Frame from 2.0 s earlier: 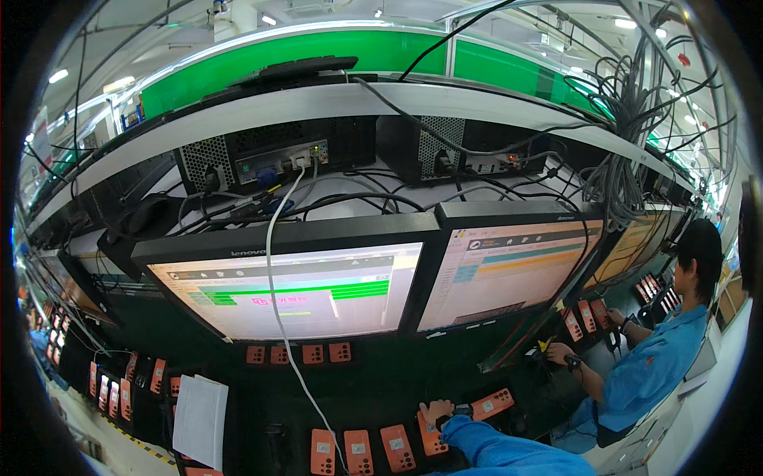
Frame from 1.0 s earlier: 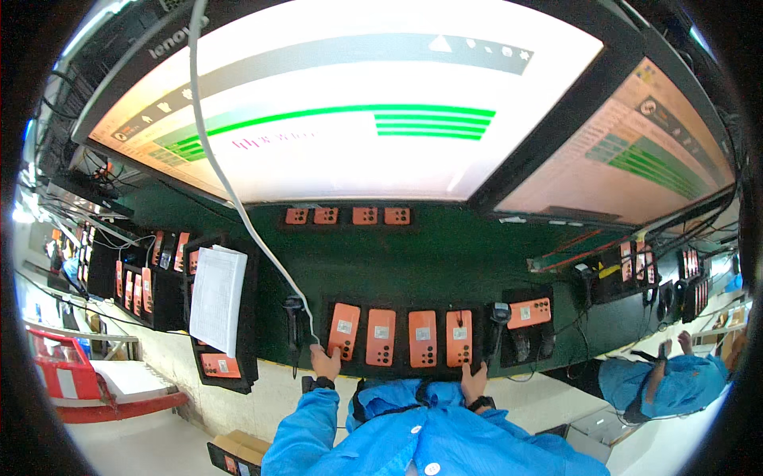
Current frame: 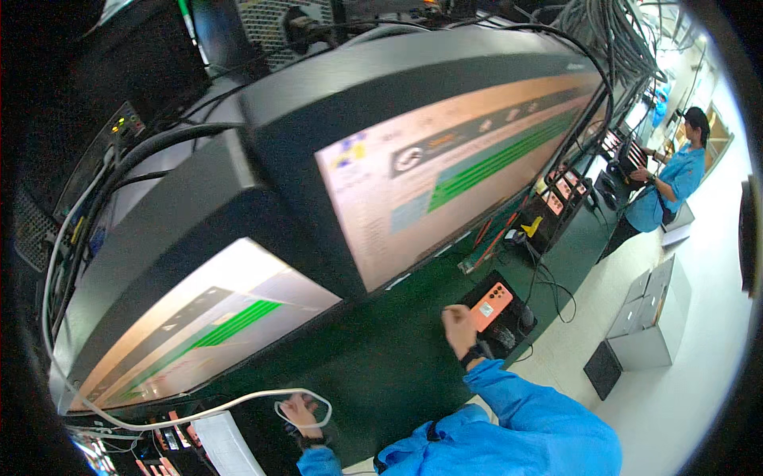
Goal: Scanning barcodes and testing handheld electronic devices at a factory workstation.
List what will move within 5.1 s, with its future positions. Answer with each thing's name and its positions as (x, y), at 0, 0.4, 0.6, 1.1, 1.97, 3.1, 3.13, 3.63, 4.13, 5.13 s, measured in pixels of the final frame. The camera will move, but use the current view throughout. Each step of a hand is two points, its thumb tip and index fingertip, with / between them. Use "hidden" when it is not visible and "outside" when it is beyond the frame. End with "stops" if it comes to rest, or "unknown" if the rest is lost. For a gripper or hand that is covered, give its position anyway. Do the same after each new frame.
orange smartphone: (490, 306) (486, 303) (486, 299) (453, 389) (413, 379) (412, 384) (410, 387) (405, 379) (401, 386) (399, 430)
black foam tray with four orange phones: (341, 350) (345, 325) stops
white charging cable: (125, 425) (176, 431) (183, 434) stops
black barcode scanner: (469, 333) (469, 333) (469, 333) (469, 333) (459, 360) (456, 366) (457, 363) (436, 382) (444, 366) (458, 331)
left hand: (295, 396)/(292, 398) (369, 437)/(360, 436) (377, 436)/(368, 434) (454, 392)/(453, 365) (427, 386)/(418, 370) (429, 382)/(421, 369) (427, 385)/(419, 373) (416, 382)/(409, 372) (416, 387)/(406, 374) (403, 428)/(397, 423)
right hand: (444, 313)/(447, 308) (480, 300)/(501, 298) (485, 289)/(502, 291) (450, 398)/(446, 382) (463, 374)/(458, 371) (456, 377)/(455, 377) (456, 374)/(455, 374) (443, 393)/(442, 392) (451, 378)/(449, 376) (451, 239)/(459, 233)

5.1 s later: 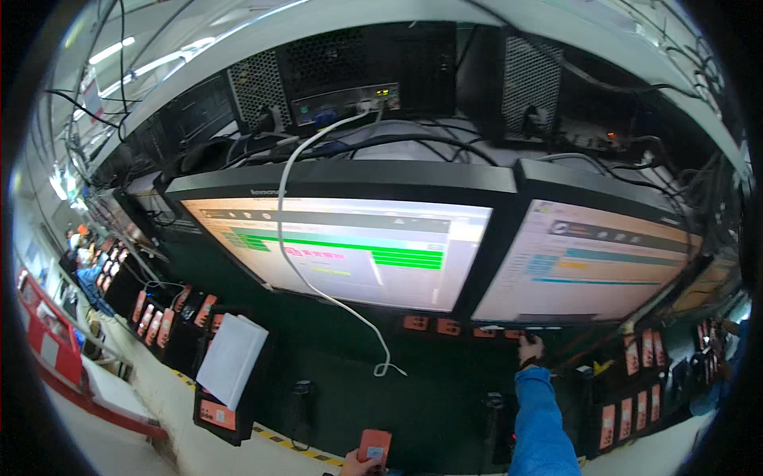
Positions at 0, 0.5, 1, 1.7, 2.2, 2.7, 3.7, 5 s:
orange smartphone: (373, 451) (403, 438) (409, 443) (401, 443) (407, 440) (449, 368) hidden hidden
thin black USB cable: (527, 337) (443, 401) (458, 412) (456, 425) (467, 434) hidden hidden hidden
left hand: (377, 453)/(376, 447) (403, 446)/(403, 437) (409, 450)/(412, 441) (398, 450)/(403, 442) (392, 425)/(390, 421) outside outside (141, 342)/(146, 344)
right hand: (534, 339)/(543, 339) (434, 406)/(433, 403) (438, 425)/(438, 422) (435, 434)/(436, 431) (433, 429)/(429, 429) (465, 377)/(463, 378) (255, 452)/(257, 449) (139, 324)/(142, 326)

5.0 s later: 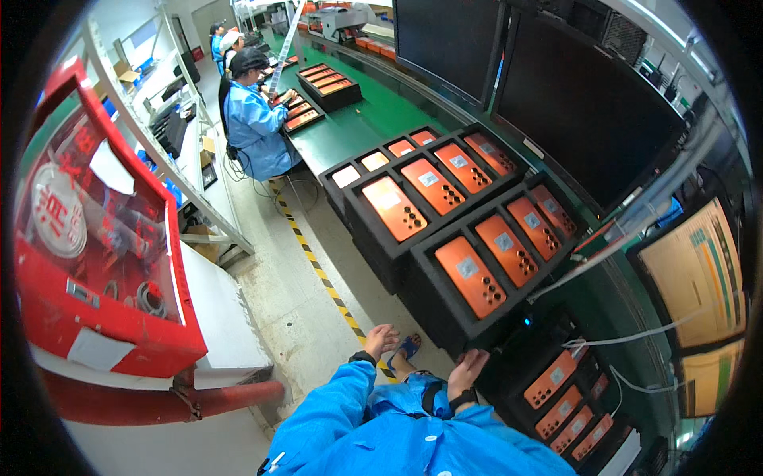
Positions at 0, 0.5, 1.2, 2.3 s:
stack of black foam trays with orange phones: (501, 256) (506, 247) (502, 252) (485, 270)
left hand: (388, 326)/(391, 328) (399, 307)/(410, 309) (391, 318)/(411, 325) (382, 317)/(406, 316)
right hand: (468, 352)/(467, 352) (439, 321)/(446, 291) (448, 326)/(448, 298) (423, 345)/(426, 317)

